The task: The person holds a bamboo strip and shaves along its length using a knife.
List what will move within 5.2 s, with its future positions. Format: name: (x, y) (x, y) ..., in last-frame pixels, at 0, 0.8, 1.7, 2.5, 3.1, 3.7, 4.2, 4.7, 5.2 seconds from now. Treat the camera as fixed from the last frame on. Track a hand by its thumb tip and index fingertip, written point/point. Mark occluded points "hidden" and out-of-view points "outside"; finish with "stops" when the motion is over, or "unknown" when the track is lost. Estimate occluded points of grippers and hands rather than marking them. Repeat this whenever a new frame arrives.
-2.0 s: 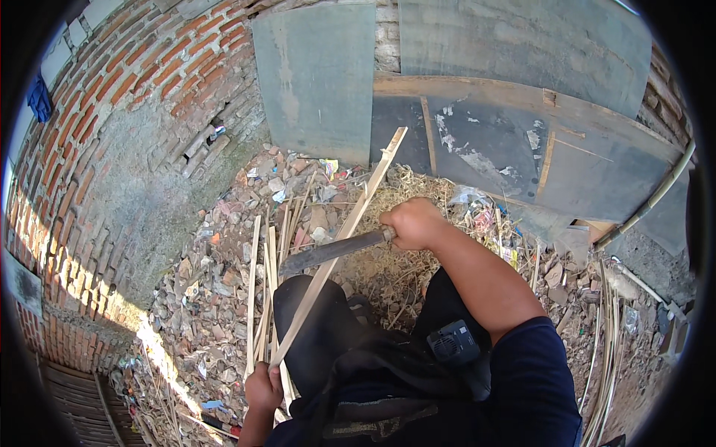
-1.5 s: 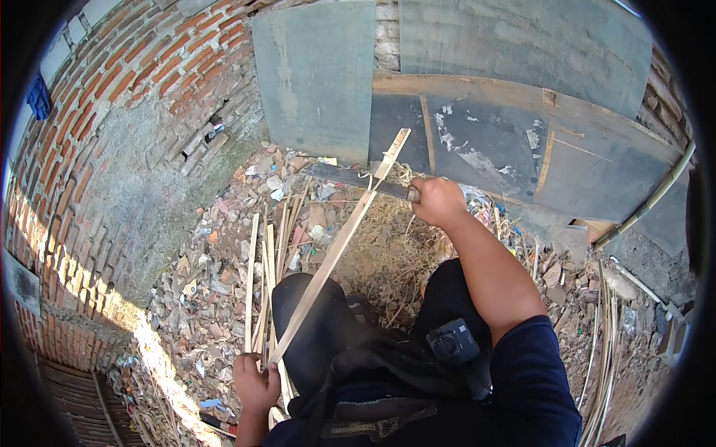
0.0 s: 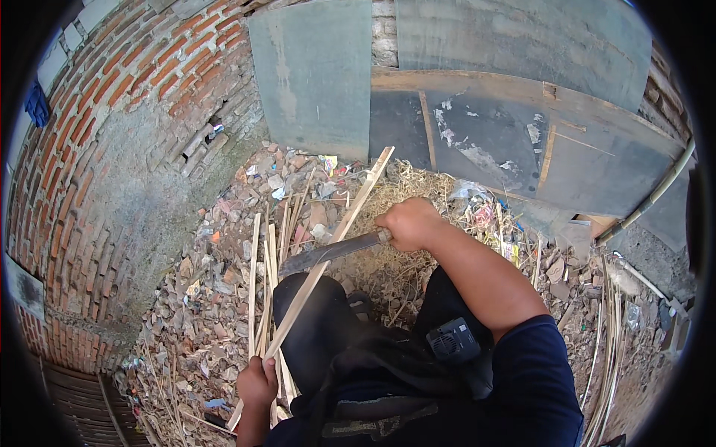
long knife with wooden handle: (341, 248) (351, 234) (372, 186) (376, 182) (357, 227) (341, 243) (375, 181) (379, 185) (344, 239)
right hand: (405, 233)/(394, 224) (411, 224)/(403, 214) (425, 205)/(420, 194) (424, 209)/(420, 198) (412, 227)/(403, 217) (403, 235)/(393, 225) (427, 207)/(422, 195) (426, 211)/(420, 200) (406, 233)/(397, 223)

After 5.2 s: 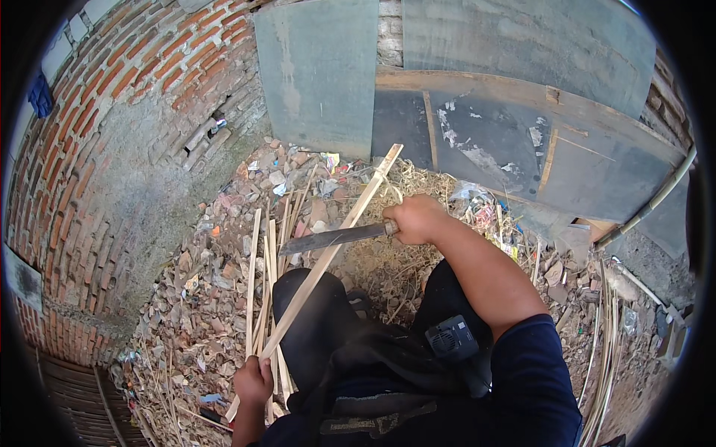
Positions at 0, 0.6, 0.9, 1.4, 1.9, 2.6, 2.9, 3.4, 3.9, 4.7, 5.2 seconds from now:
long pale bamboo strip: (319, 268) (323, 265) (321, 268) (324, 267) (333, 270) (300, 269) (308, 266) (312, 270) (333, 274) (324, 267) (324, 271)
long knife with wooden handle: (343, 236) (360, 199) (338, 248) (374, 176) (387, 177) (359, 192) (361, 185) (336, 246) (381, 182) (380, 172) (379, 175)
right hand: (405, 231)/(396, 221) (417, 218)/(411, 205) (399, 242)/(388, 231) (423, 208)/(420, 198) (431, 198)/(430, 189) (415, 214)/(409, 204) (417, 209)/(412, 196) (397, 230)/(392, 220) (426, 202)/(428, 193) (424, 204)/(423, 190) (419, 212)/(418, 203)

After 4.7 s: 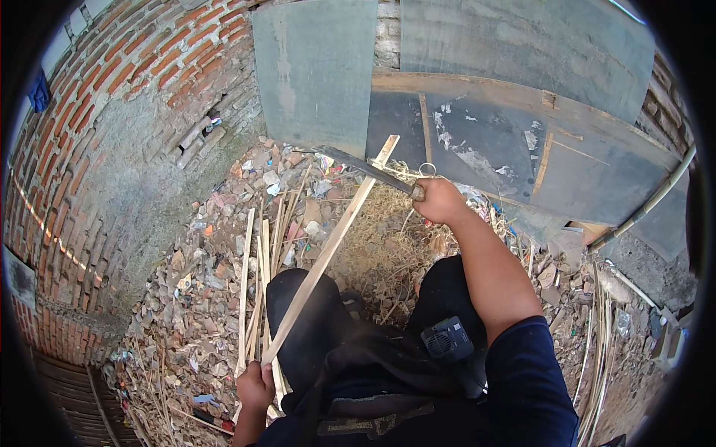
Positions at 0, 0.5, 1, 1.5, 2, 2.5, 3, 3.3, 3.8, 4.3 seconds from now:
long pale bamboo strip: (319, 267) (319, 272) (323, 269) (313, 264) (333, 275) (329, 270) (324, 265) (324, 267) (325, 264) (332, 273)
long knife with wooden handle: (376, 173) (375, 176) (377, 176) (362, 175) (373, 175) (341, 219) (371, 171) (340, 230) (368, 178) (386, 176)
left hand: (268, 365)/(261, 373) (270, 369)/(264, 375) (272, 368)/(267, 374) (273, 372)/(270, 383) (278, 372)/(272, 379) (277, 374)/(272, 382) (278, 376)/(272, 382) (278, 376)/(271, 381) (281, 373)/(274, 380) (281, 369)/(273, 377)
right hand: (419, 205)/(418, 192) (415, 213)/(413, 205) (426, 198)/(426, 186) (416, 200)/(419, 192) (418, 199)/(420, 191) (401, 224)/(400, 214) (414, 205)/(413, 196) (402, 218)/(402, 209) (404, 216)/(410, 210) (426, 199)/(427, 188)

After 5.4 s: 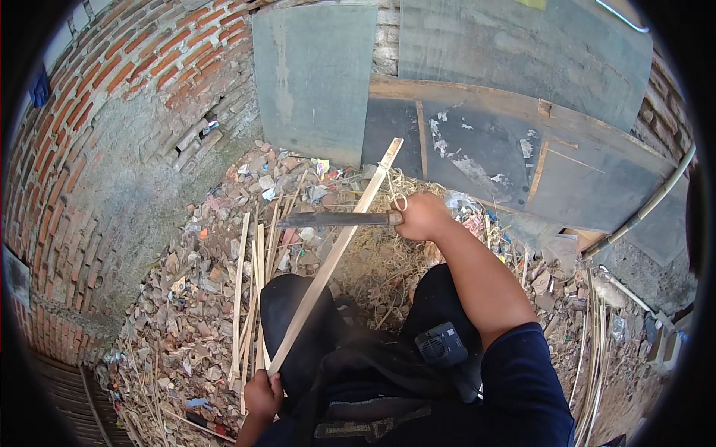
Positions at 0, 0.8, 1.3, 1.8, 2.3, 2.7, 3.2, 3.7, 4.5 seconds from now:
long pale bamboo strip: (326, 273) (326, 269) (329, 265) (331, 272) (322, 262) (328, 270) (327, 269) (328, 266) (306, 267)
long knife with wooden handle: (346, 219) (344, 223) (378, 172) (391, 173) (343, 224) (388, 159) (356, 209) (368, 188) (362, 189)
right hand: (402, 223)/(402, 211) (407, 223)/(404, 211) (411, 213)/(412, 207) (425, 203)/(431, 199) (402, 226)/(398, 215) (415, 208)/(417, 202) stops

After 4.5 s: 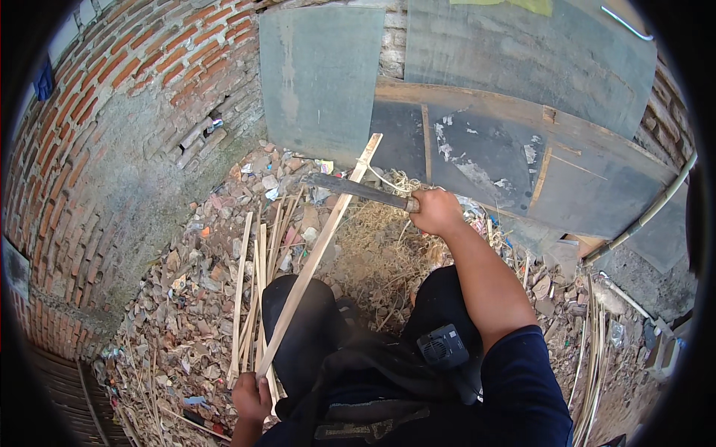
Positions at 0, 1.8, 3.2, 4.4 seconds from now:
long pale bamboo strip: (309, 268) (315, 267) (320, 273) (326, 256)
long knife with wooden handle: (367, 192) (376, 177) (411, 168) (326, 243)
left hand: (263, 378)/(257, 378) (271, 371)/(264, 379) (265, 375)/(259, 380) (281, 366)/(272, 374)
right hand: (417, 214)/(417, 203) (415, 211)/(417, 202) (432, 203)/(435, 197) (392, 242)/(386, 231)

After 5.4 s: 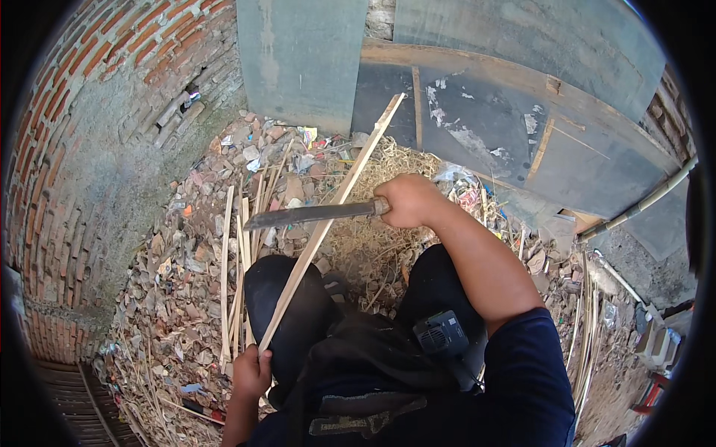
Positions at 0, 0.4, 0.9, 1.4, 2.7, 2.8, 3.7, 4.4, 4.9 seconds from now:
long pale bamboo strip: (318, 236) (315, 234) (313, 237) (315, 237) (306, 244) (308, 243) (304, 252) (309, 247) (312, 247)
long knife with wooden handle: (321, 212) (315, 218) (325, 198) (368, 149) (350, 160) (343, 182) (393, 114) (337, 170) (347, 161)
left hand: (270, 349)/(260, 360) (269, 348)/(260, 359) (267, 347)/(258, 360) (265, 343)/(257, 357) (255, 359)/(248, 369) (253, 360)/(247, 370) (255, 366)/(255, 372) (257, 362)/(258, 369) (258, 360)/(260, 372)
right hand: (391, 214)/(386, 203) (385, 214)/(382, 201) (391, 213)/(388, 200) (407, 189)/(408, 180) (409, 184)/(408, 172) (408, 188)/(406, 175) (424, 166)/(427, 154) (401, 192)/(400, 179) (406, 190)/(402, 175)

